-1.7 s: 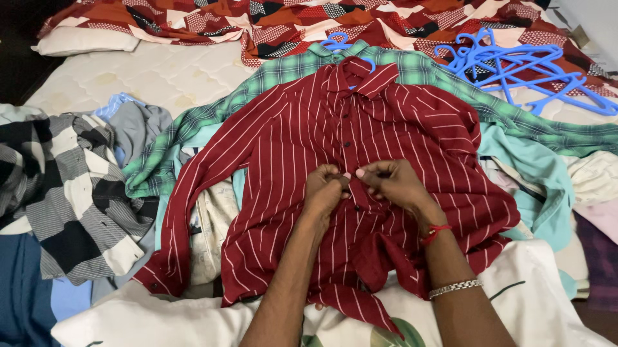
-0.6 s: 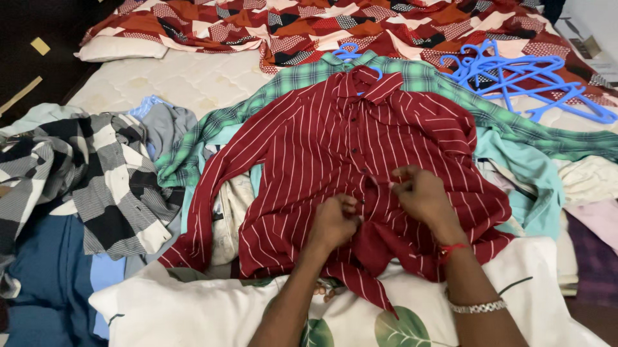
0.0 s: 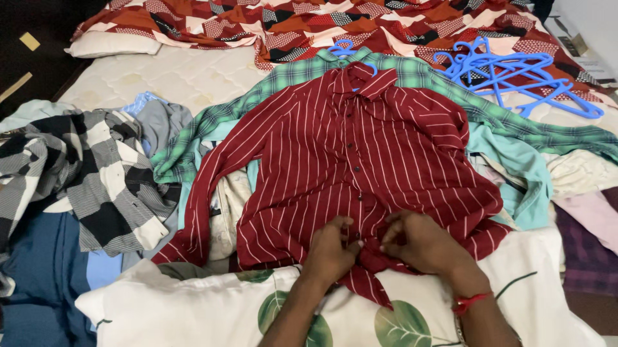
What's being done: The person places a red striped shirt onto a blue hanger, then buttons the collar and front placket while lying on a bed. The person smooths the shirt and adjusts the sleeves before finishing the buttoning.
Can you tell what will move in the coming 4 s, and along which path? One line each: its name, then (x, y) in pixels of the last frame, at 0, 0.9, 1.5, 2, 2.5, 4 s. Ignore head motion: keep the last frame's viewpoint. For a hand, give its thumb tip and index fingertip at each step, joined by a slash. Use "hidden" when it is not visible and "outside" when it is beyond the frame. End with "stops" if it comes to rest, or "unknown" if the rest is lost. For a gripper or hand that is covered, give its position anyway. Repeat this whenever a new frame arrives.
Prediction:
red striped shirt: (355, 173) (349, 161) stops
left hand: (359, 244)/(349, 220) (356, 234)/(348, 219) (345, 221)/(348, 213) (351, 204)/(345, 206) (358, 210)/(342, 207) (359, 204)/(348, 207)
right hand: (383, 253)/(387, 242) (441, 166)/(447, 178) (428, 243)/(430, 238) (363, 197)/(368, 193) (365, 212)/(372, 206) (372, 178)/(377, 177)

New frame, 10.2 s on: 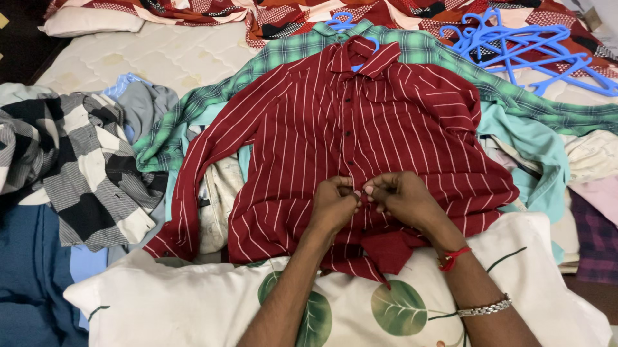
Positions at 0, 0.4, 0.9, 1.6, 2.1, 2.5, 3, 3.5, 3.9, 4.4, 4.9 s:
left hand: (357, 197)/(354, 183) (359, 193)/(354, 181) (360, 190)/(354, 178) (360, 190)/(356, 173) (355, 204)/(343, 190) (342, 185)/(331, 165) (341, 219)/(333, 204) (337, 204)/(333, 203) (362, 223)/(361, 220) (365, 230)/(336, 237) (370, 188)/(356, 197)
right hand: (368, 190)/(364, 193) (368, 190)/(366, 192) (366, 197)/(364, 191) (364, 192)/(369, 189) (370, 170)/(372, 168) (369, 160)/(387, 120) (383, 201)/(372, 181) (441, 199)/(435, 190) (422, 200)/(431, 196) (399, 234)/(410, 227) (398, 168)/(402, 162)

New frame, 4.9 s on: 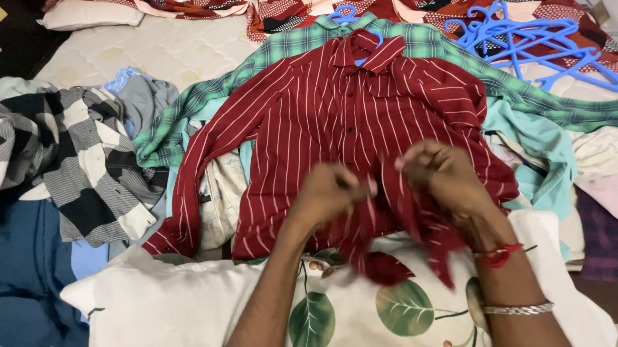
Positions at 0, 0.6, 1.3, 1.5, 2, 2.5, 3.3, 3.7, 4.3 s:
left hand: (372, 187)/(358, 196) (368, 176)/(357, 172) (363, 224)/(372, 213) (366, 215)/(375, 204) (365, 202)/(371, 192) (340, 152)/(342, 141) (338, 154)/(342, 143) stops
right hand: (401, 166)/(405, 160) (393, 156)/(395, 148) (446, 183)/(453, 183) (415, 192)/(427, 182) (467, 156)/(467, 147) (514, 139)/(494, 132) (430, 171)/(441, 163) (416, 181)/(419, 168) (431, 170)/(442, 167)

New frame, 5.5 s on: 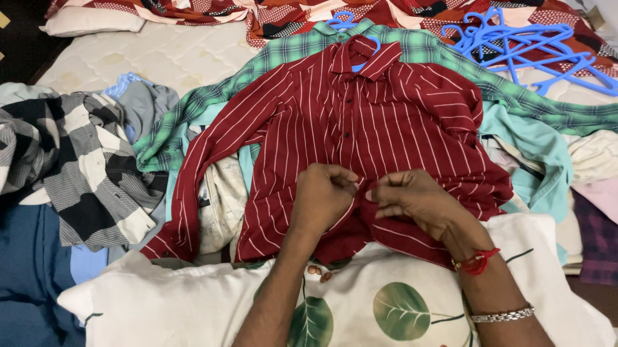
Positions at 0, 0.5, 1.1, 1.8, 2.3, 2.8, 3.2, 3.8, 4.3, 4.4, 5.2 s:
left hand: (354, 185)/(355, 178) (373, 195)/(372, 181) (349, 183)/(346, 171) (360, 180)/(353, 173) (362, 180)/(354, 175) (360, 180)/(352, 179) (359, 178)/(351, 176) (359, 182)/(356, 173) (368, 181)/(361, 171) (363, 181)/(356, 172) (360, 183)/(344, 186)
right hand: (376, 192)/(374, 195) (378, 188)/(376, 184) (380, 191)/(376, 182) (382, 188)/(380, 178) (381, 190)/(378, 177) (377, 193)/(375, 179) (375, 185)/(369, 187) (373, 186)/(372, 185) (373, 189)/(375, 183) (371, 188)/(373, 183) (368, 195)/(367, 182)

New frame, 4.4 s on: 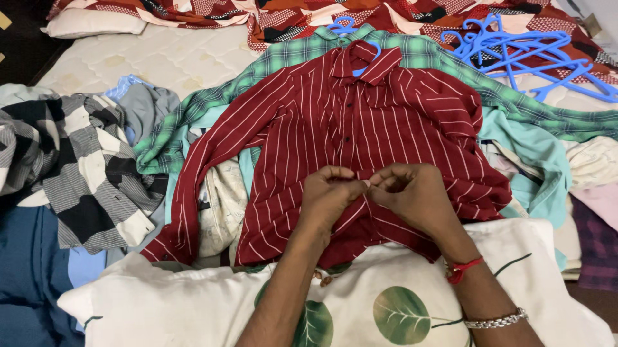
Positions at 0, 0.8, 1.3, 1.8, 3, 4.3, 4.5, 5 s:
left hand: (363, 184)/(356, 175) (360, 186)/(343, 189) (362, 183)/(350, 186) (373, 203)/(372, 172) (354, 189)/(358, 182) (346, 197)/(339, 181) (347, 199)/(344, 186) (348, 193)/(344, 182)
right hand: (370, 191)/(372, 185) (367, 198)/(367, 185) (375, 185)/(373, 177) (375, 192)/(371, 180) (403, 164)/(409, 132) (438, 184)/(445, 180) (417, 173)/(422, 167) (373, 209)/(386, 200)

